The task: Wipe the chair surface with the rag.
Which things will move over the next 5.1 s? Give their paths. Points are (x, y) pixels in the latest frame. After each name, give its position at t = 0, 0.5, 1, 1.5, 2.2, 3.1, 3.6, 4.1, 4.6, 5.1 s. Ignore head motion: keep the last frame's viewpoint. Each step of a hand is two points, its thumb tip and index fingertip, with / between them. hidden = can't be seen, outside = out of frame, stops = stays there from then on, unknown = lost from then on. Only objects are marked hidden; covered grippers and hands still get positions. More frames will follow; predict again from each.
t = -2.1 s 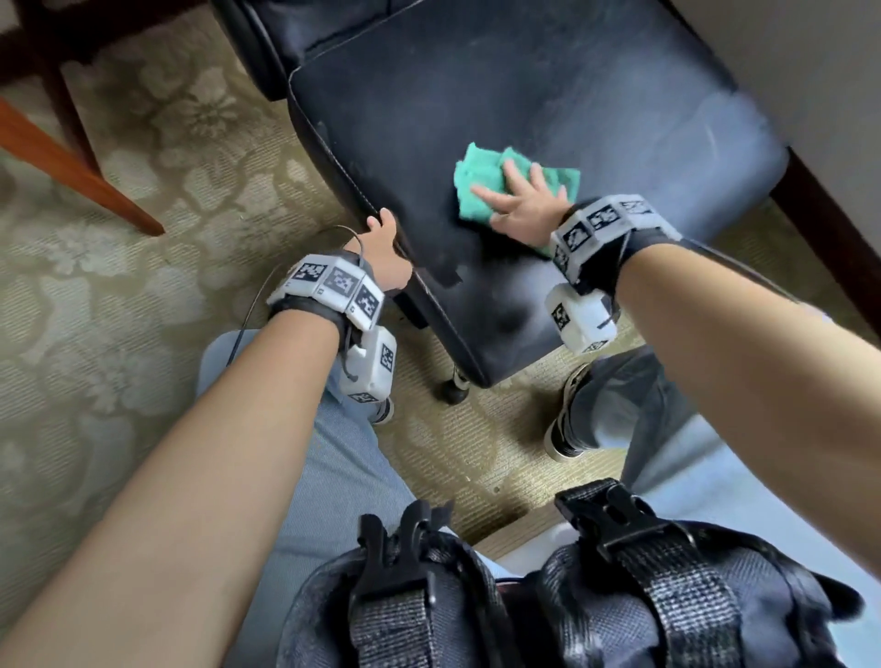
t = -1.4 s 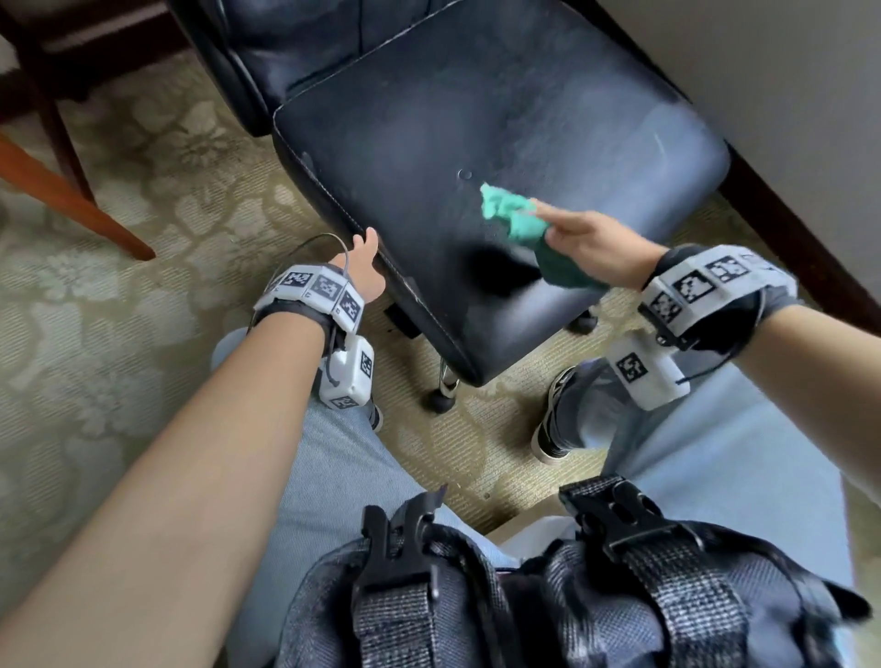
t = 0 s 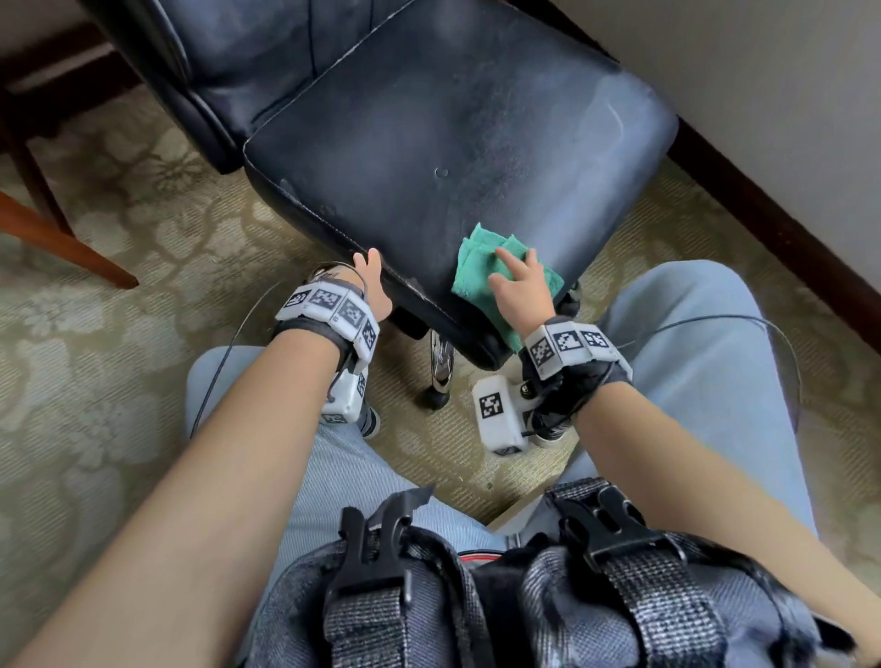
green rag: (501, 278) (541, 272) (578, 281) (554, 280) (465, 269) (543, 279) (437, 249) (534, 268) (437, 246) (447, 249)
black leather swivel chair: (443, 154) (438, 145) (442, 146) (446, 146) (431, 152) (429, 149) (422, 156) stops
left hand: (373, 296)/(368, 252) (413, 307)/(414, 261) (423, 306)/(418, 265) (415, 304)/(414, 264) (369, 271)/(383, 225) (357, 281)/(391, 239) (354, 275)/(360, 233) (344, 270)/(360, 228) (310, 270)/(303, 228) (299, 257)/(302, 224)
right hand: (493, 278)/(491, 249) (506, 276)/(532, 258) (566, 299)/(592, 286) (523, 286)/(546, 265) (420, 279)/(439, 249) (509, 297)/(528, 252) (399, 266)/(415, 216) (500, 287)/(512, 239) (400, 282)/(405, 229) (416, 273)/(425, 221)

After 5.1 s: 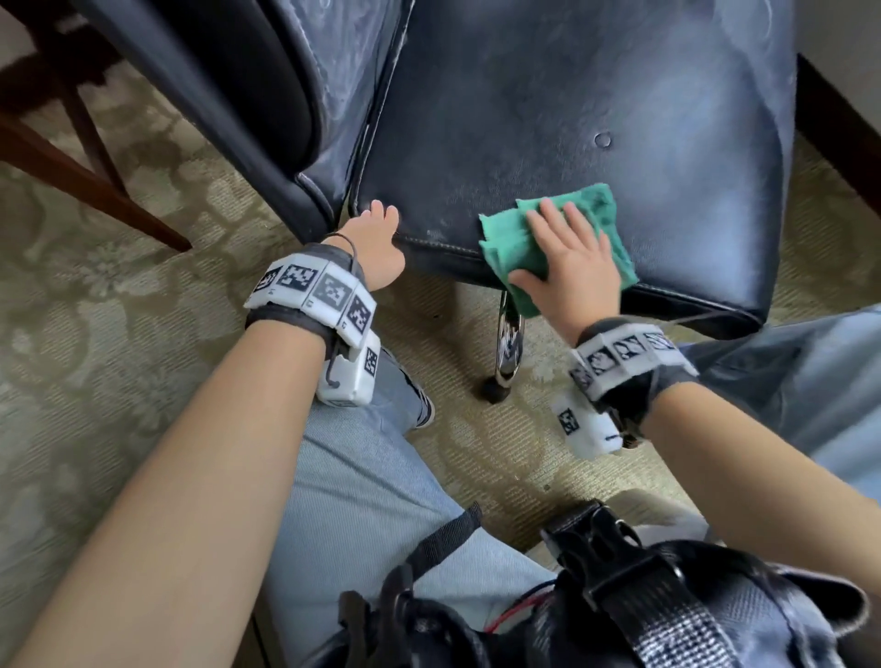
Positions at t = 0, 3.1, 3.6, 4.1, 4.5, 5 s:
green rag: (556, 245) (737, 193) (613, 209) (732, 201) (659, 217) (631, 227)
black leather swivel chair: (540, 127) hidden (576, 120) (580, 114) (560, 122) (562, 121)
right hand: (515, 272)/(532, 208) (730, 193)/(775, 181) (579, 228)/(566, 180) (708, 216)/(691, 181) (588, 232)/(592, 180) (610, 258)/(596, 228)

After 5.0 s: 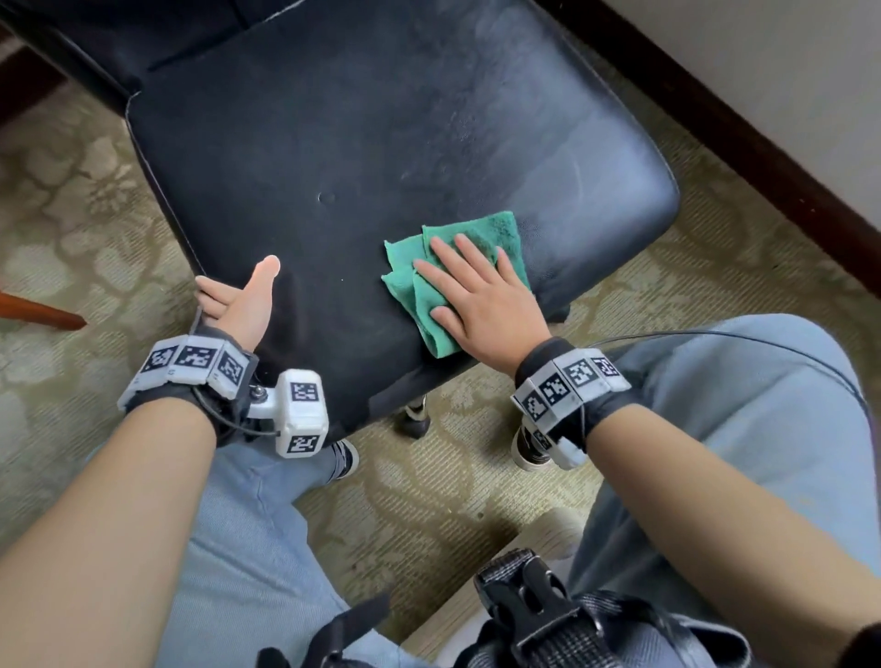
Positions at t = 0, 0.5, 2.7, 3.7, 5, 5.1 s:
green rag: (457, 275) (593, 147) (598, 229) (524, 246) (466, 220) (437, 217)
black leather swivel chair: (383, 172) (382, 172) (383, 176) (381, 149) (370, 153) (369, 155)
left hand: (261, 254)/(232, 295) (284, 267)/(215, 288) (285, 245)/(236, 306) (393, 261)/(318, 222) (360, 265)/(293, 223) (359, 265)/(292, 222)
right hand: (437, 313)/(428, 279) (562, 153)/(576, 118) (576, 228)/(623, 235) (477, 272)/(474, 226) (440, 257)/(403, 221) (416, 252)/(375, 225)

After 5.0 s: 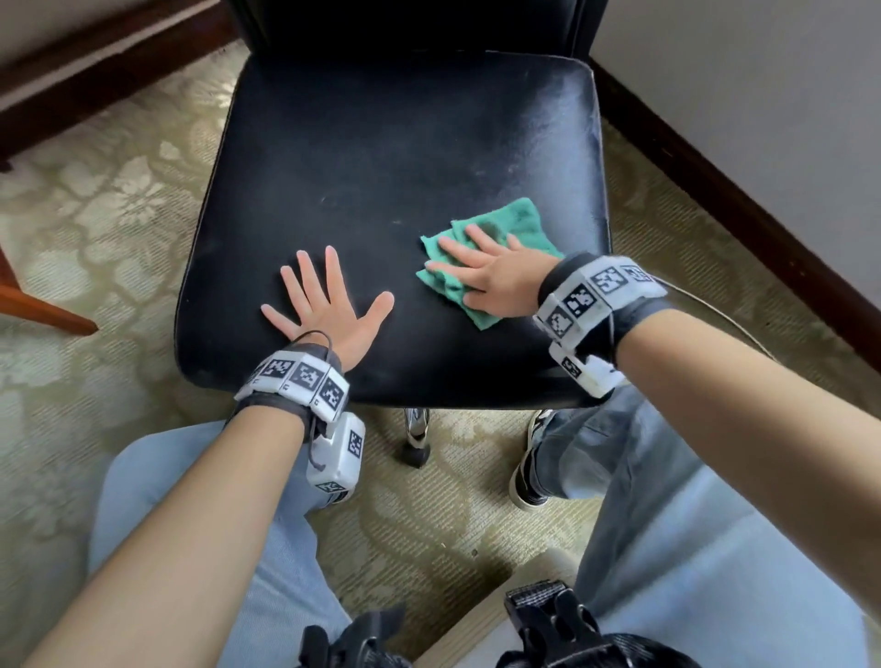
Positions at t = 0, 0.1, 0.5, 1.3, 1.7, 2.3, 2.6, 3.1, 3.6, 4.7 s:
green rag: (489, 259) (462, 254) (536, 165) (373, 236) (471, 167) (422, 153) (384, 167) (477, 141) (583, 175) (589, 236)
black leather swivel chair: (406, 193) (405, 195) (412, 198) (422, 199) (418, 201) (413, 198) (422, 200) (415, 201) (412, 195) (420, 231)
left hand: (386, 292)/(328, 249) (386, 292)/(327, 249) (383, 292)/(326, 245) (261, 258)/(188, 259) (266, 261)/(190, 263) (272, 266)/(193, 271) (279, 275)/(198, 278) (276, 275)/(197, 279) (265, 265)/(200, 277) (249, 297)/(194, 330)
right hand: (463, 290)/(430, 256) (441, 284)/(404, 257) (496, 168)/(515, 142) (354, 269)/(327, 235) (450, 185)/(452, 148) (403, 152)/(426, 108) (349, 192)/(368, 146) (442, 150)/(470, 120) (560, 163)/(577, 153) (587, 248)/(628, 258)

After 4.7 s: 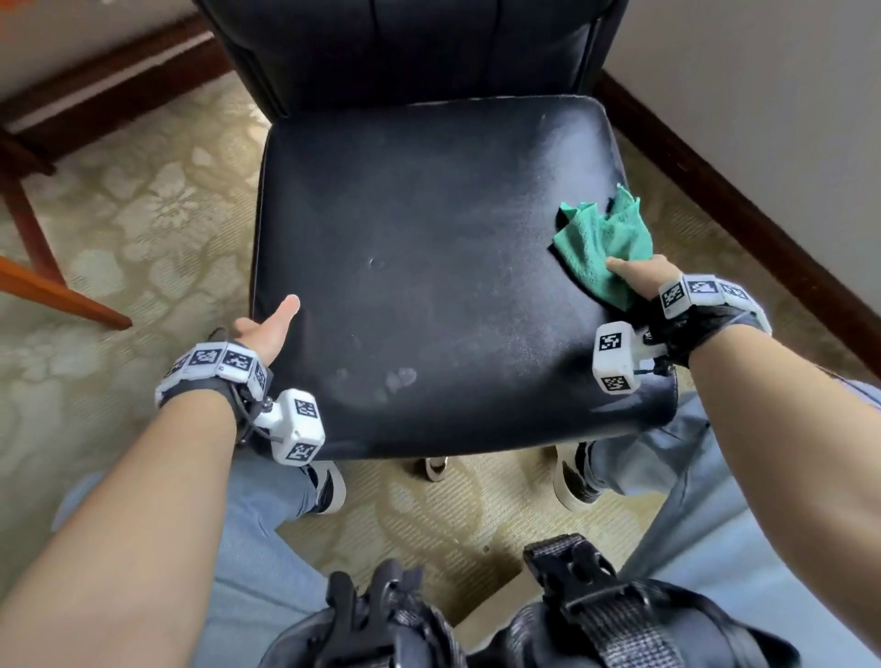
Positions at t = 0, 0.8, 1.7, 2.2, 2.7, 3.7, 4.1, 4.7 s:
green rag: (606, 248) (663, 347) (753, 61) hidden hidden hidden hidden hidden
black leather swivel chair: (447, 241) (483, 306) (485, 150) outside outside outside outside outside
left hand: (294, 298)/(240, 327) (270, 301)/(274, 334) outside unknown
right hand: (605, 260)/(643, 270) (657, 322)/(697, 276) (789, 16)/(778, 30) unknown

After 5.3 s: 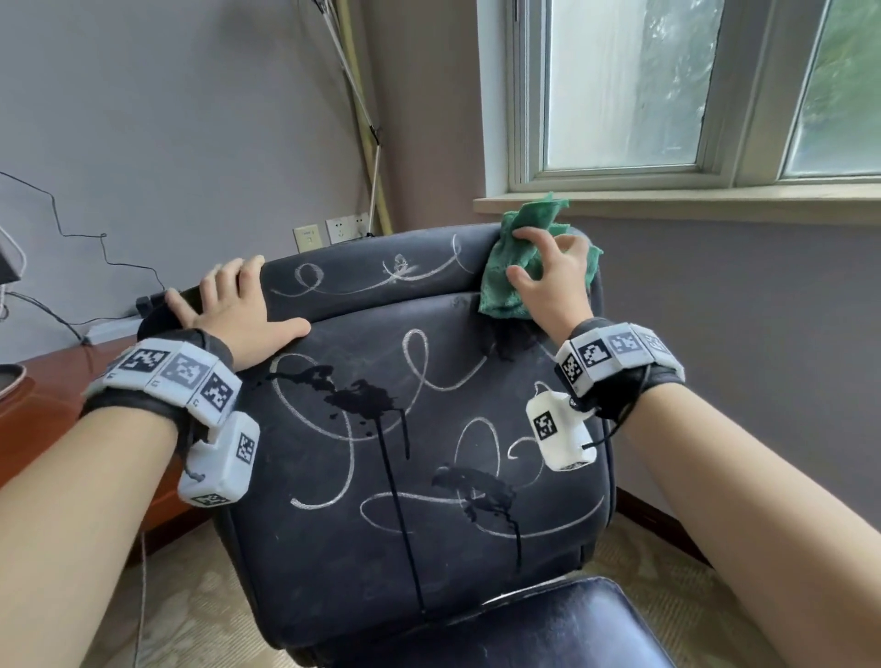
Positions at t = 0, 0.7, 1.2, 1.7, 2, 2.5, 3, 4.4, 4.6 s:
green rag: (534, 259) (544, 268) (549, 265) (541, 255) (418, 260) (569, 249) (493, 248) (409, 288) (317, 281)
black leather swivel chair: (413, 471) (417, 448) (429, 459) (417, 472) (422, 471) (422, 474) (428, 462) (367, 472) (365, 466)
left hand: (307, 313)/(258, 254) (527, 281)/(522, 216) (466, 262)/(443, 189) (284, 300)/(240, 257) (293, 308)/(240, 259) (297, 304)/(244, 259) (307, 299)/(254, 268) (233, 339)/(144, 277) (224, 337)/(148, 268)
right hand: (510, 267)/(512, 234) (591, 295)/(574, 242) (514, 272)/(527, 229) (494, 264)/(514, 219) (392, 289)/(384, 240) (541, 259)/(564, 222) (463, 259)/(472, 218) (377, 307)/(372, 264) (291, 323)/(268, 278)

